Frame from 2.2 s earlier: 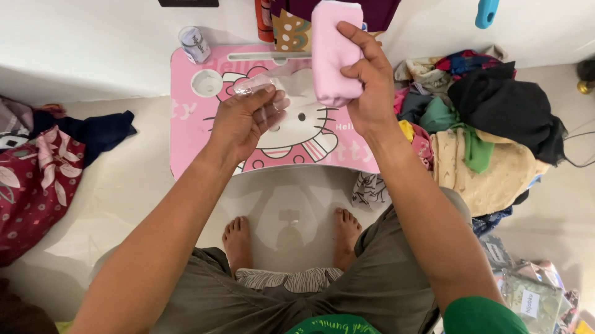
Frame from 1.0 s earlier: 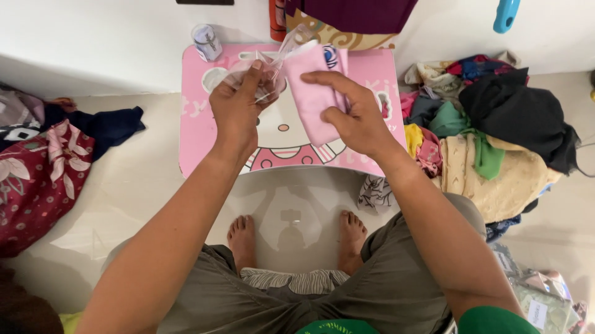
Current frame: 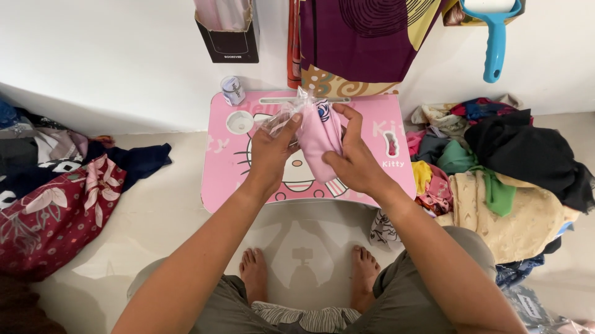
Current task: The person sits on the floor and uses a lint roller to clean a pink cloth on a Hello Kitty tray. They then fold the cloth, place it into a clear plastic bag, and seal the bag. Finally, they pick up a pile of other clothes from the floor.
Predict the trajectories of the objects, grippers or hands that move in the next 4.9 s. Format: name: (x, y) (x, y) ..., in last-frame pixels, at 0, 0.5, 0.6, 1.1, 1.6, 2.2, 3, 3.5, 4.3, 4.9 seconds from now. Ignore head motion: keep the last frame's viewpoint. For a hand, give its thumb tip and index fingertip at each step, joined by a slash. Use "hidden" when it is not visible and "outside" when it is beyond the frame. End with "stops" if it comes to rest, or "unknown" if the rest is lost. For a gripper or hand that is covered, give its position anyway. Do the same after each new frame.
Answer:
folded pink cloth: (319, 139) (318, 145) (318, 144) (315, 148) (306, 137) (308, 129) (304, 116) (291, 115) (278, 121) (275, 112)
clear plastic bag: (288, 113) (288, 116) (291, 115) (299, 119) (304, 116) (297, 108) (291, 103) (286, 110) (280, 115) (284, 119)
left hand: (302, 116)/(295, 114) (303, 120)/(296, 114) (303, 123)/(294, 117) (312, 131)/(301, 126) (315, 124)/(309, 124) (304, 118)/(302, 119) (293, 110)/(295, 115) (310, 119)/(305, 121) (288, 116)/(289, 115) (257, 94)/(277, 94)
right hand: (329, 157)/(335, 106) (329, 163)/(318, 121) (330, 161)/(316, 121) (331, 160)/(311, 134) (320, 155)/(312, 125) (308, 156)/(323, 115) (312, 146)/(336, 106) (309, 147)/(320, 124) (309, 150)/(309, 132) (309, 136)/(319, 119)

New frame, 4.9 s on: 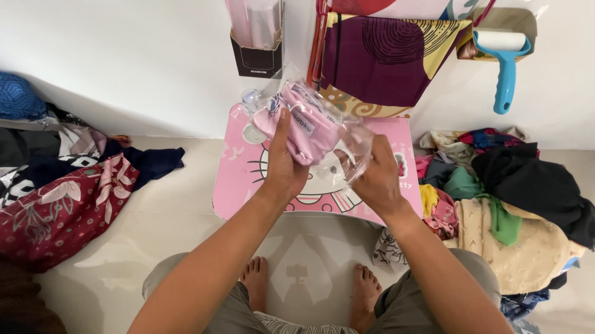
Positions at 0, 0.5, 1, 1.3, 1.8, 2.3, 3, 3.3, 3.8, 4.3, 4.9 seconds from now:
folded pink cloth: (297, 122) (300, 125) (328, 140) (333, 137) (330, 139) (333, 142) (348, 141) (345, 138) (348, 141) (340, 146) (328, 147)
clear plastic bag: (307, 130) (319, 136) (335, 150) (340, 146) (338, 148) (344, 153) (357, 155) (352, 153) (357, 155) (357, 161) (349, 167)
left hand: (284, 104)/(301, 106) (298, 115)/(310, 120) (329, 127)/(332, 140) (328, 125)/(332, 151) (317, 127)/(326, 150) (331, 135)/(331, 137) (355, 148)/(346, 155) (328, 130)/(338, 134) (336, 136)/(344, 138) (334, 139)/(338, 140) (318, 136)/(329, 136)
right hand: (331, 147)/(341, 132) (323, 167)/(313, 134) (321, 167)/(321, 130) (322, 169)/(319, 134) (322, 169)/(328, 131) (331, 176)/(322, 141) (375, 147)/(351, 128) (341, 174)/(337, 137) (332, 165)/(344, 124) (350, 157)/(359, 120) (334, 176)/(334, 141)

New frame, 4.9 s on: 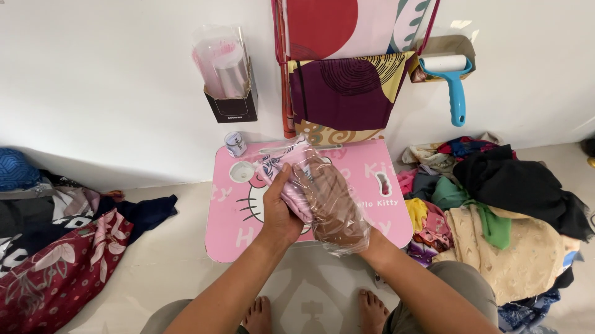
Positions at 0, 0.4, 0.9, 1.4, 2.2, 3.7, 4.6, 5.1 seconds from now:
folded pink cloth: (293, 176) (297, 174) (314, 173) (304, 167) (278, 156) (291, 163) (358, 171) (349, 171)
clear plastic bag: (314, 192) (318, 189) (324, 182) (307, 178) (267, 169) (279, 169) (267, 181) (257, 193)
white hijabku label card: hidden hidden (307, 178) (306, 179) (279, 162) (297, 178) (358, 174) (353, 173)
left hand: (284, 168)/(296, 166) (285, 170)/(299, 168) (282, 159)/(306, 166) (265, 153)/(292, 153) (236, 156)/(256, 144) (257, 158)/(265, 150) (242, 188)/(241, 191) (267, 209)/(234, 223)
right hand: (301, 201)/(294, 170) (311, 197)/(298, 165) (290, 205)/(297, 164) (302, 198)/(289, 173) (301, 189)/(306, 175) (301, 180)/(311, 168) (364, 173)/(370, 162) (358, 171)/(363, 161)

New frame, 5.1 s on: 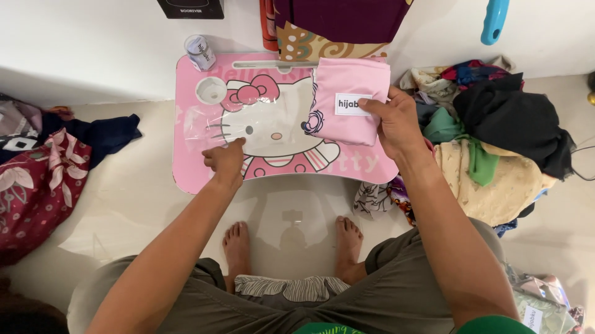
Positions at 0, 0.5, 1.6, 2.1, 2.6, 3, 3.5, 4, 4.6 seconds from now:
folded pink cloth: (349, 101) (316, 115) (294, 114) (291, 118) (293, 118) (284, 118) (285, 118) (297, 136) (297, 152)
white hijabku label card: (353, 104) (331, 116) (317, 111) (309, 112) (307, 114) (296, 117) hidden hidden hidden
left hand: (245, 140)/(207, 154) (244, 102)/(297, 115) (280, 107)/(279, 98) (293, 114)/(278, 106) (290, 113)/(277, 101) (284, 99)/(280, 111) (276, 87)/(287, 103) (302, 145)/(303, 121) (287, 178)/(287, 155)
right hand: (360, 102)/(367, 89) (338, 113)/(338, 97) (325, 107)/(327, 117) (312, 110)/(332, 100) (307, 116)/(322, 110) (298, 126)/(317, 117) (293, 149)/(299, 105) (317, 147)/(312, 121) (298, 168)/(289, 130)

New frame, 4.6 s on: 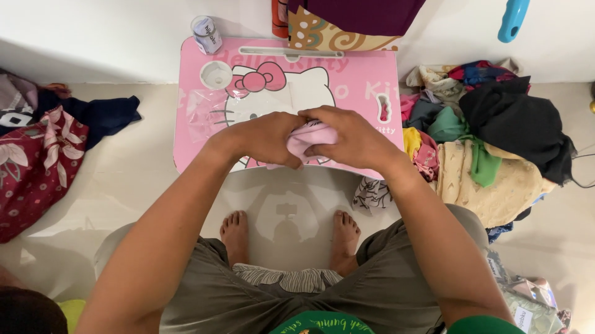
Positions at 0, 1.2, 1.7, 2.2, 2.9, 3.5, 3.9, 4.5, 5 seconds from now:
folded pink cloth: (310, 139) (327, 100) (334, 97) (313, 111) (318, 115) (349, 109) (315, 117) (304, 66) (277, 76)
clear plastic bag: (244, 109) (244, 109) (253, 105) (264, 94) (276, 116) (293, 147) (246, 123) (274, 62) (262, 73)
left hand: (299, 164)/(298, 142) (293, 128)/(274, 111) (276, 107)/(276, 106) (273, 101)/(275, 92) (285, 90)/(297, 76) (283, 118)/(257, 80) (245, 92)/(264, 81) (300, 91)/(313, 87) (202, 67)/(269, 50)
right hand: (310, 155)/(303, 117) (331, 111)/(323, 80) (337, 109)/(333, 78) (320, 124)/(310, 96) (330, 131)/(312, 103) (359, 129)/(351, 77) (332, 133)/(319, 79) (319, 109)/(386, 22) (296, 123)/(341, 43)

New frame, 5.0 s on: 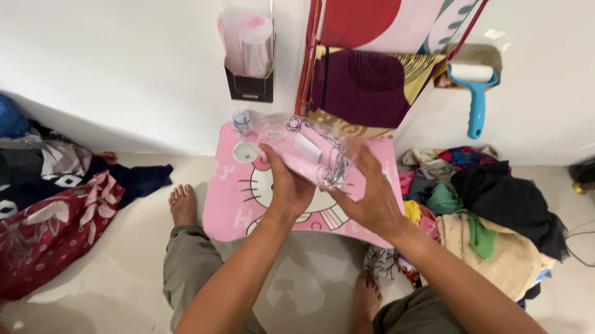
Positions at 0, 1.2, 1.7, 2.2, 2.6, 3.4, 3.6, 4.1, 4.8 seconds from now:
folded pink cloth: (307, 151) (312, 171) (325, 161) (322, 163) (319, 162) (323, 161) (325, 159) (319, 156) (312, 160)
clear plastic bag: (305, 150) (319, 178) (340, 179) (337, 182) (332, 182) (334, 181) (336, 178) (333, 175) (327, 175)
white hijabku label card: (308, 148) (315, 161) (328, 142) (326, 153) (324, 156) (323, 156) (326, 164) (325, 162) (311, 164)
left hand: (256, 144)/(300, 133) (248, 145)/(307, 145) (287, 163)/(334, 158) (282, 147)/(316, 144) (286, 149)/(308, 146) (277, 152)/(309, 147) (276, 153)/(308, 145) (267, 155)/(302, 143) (275, 151)/(300, 150)
right hand: (323, 185)/(358, 133) (328, 209)/(310, 186) (335, 193)/(316, 160) (331, 188)/(312, 167) (326, 193)/(309, 170) (330, 205)/(321, 173) (332, 204)/(327, 175) (334, 197)/(328, 165) (327, 207)/(309, 189)

